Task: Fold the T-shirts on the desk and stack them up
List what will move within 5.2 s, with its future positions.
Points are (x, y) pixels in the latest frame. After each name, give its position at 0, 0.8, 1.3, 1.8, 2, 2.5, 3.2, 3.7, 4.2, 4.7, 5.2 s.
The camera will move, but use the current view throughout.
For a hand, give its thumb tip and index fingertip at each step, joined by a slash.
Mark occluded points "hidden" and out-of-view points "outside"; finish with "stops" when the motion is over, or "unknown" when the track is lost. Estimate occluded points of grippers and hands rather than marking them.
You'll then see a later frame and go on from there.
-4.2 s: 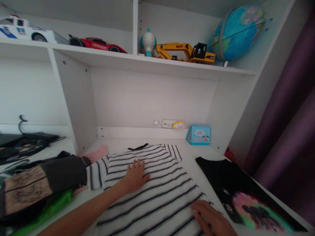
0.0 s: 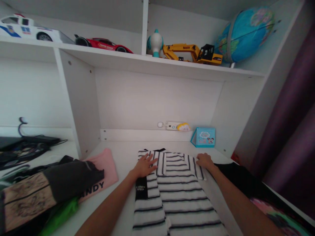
white T-shirt with black stripes: (172, 191) (163, 195) (163, 199) (161, 196) (161, 196) (161, 188) (160, 187) (159, 190) (160, 188) (160, 188) (163, 193)
left hand: (157, 168)/(157, 160) (147, 153)/(145, 147) (148, 157)/(149, 151) (160, 166)/(160, 158) (164, 170)/(162, 161) (164, 170)/(160, 160) unknown
right hand: (195, 159)/(197, 157) (153, 151)/(152, 146) unknown

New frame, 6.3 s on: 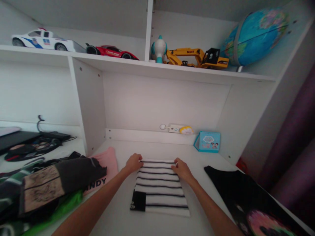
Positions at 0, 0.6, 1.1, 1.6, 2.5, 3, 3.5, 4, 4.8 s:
white T-shirt with black stripes: (159, 186) (165, 144) (165, 178) (168, 189) (163, 192) (167, 195) (169, 197) (227, 193) (266, 214)
left hand: (142, 164)/(142, 160) (143, 147)/(147, 138) (166, 203)/(169, 188) (135, 178)/(148, 175) (164, 221)/(160, 179) (149, 185)/(149, 175) (156, 190)/(153, 188) (206, 186)/(199, 170) outside/(251, 207)
right hand: (173, 166)/(174, 164) (185, 153)/(186, 141) (186, 175)/(183, 170) (181, 229)/(175, 215) (168, 204)/(168, 179) (189, 193)/(187, 191) (185, 186)/(184, 187) (236, 182)/(226, 169) (276, 201)/(269, 196)

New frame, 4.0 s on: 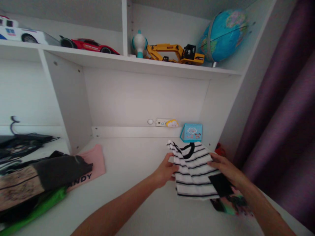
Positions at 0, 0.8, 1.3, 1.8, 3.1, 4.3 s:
white T-shirt with black stripes: (197, 172) (228, 186) (222, 185) stops
dark gray printed T-shirt: (39, 177) (39, 177) (39, 177) (64, 165) (155, 179) (154, 148)
left hand: (181, 169)/(177, 157) (229, 219)/(218, 182) (105, 161)/(108, 155) (92, 143)/(96, 142) (136, 183)/(143, 174) (78, 77)/(85, 74)
right hand: (207, 163)/(201, 154) (240, 176)/(236, 173) unknown

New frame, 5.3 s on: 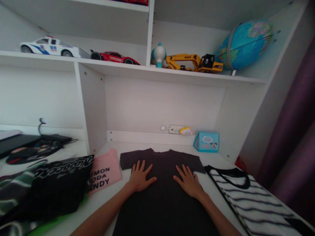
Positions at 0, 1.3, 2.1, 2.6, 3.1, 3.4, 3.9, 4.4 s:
dark gray printed T-shirt: (163, 191) (165, 192) (176, 194) (177, 192) (175, 189) (174, 191) (172, 190) (169, 192)

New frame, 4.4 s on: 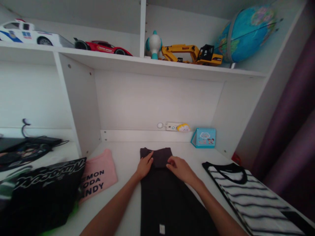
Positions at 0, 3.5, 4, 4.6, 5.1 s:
dark gray printed T-shirt: (167, 193) (163, 201) (166, 191) stops

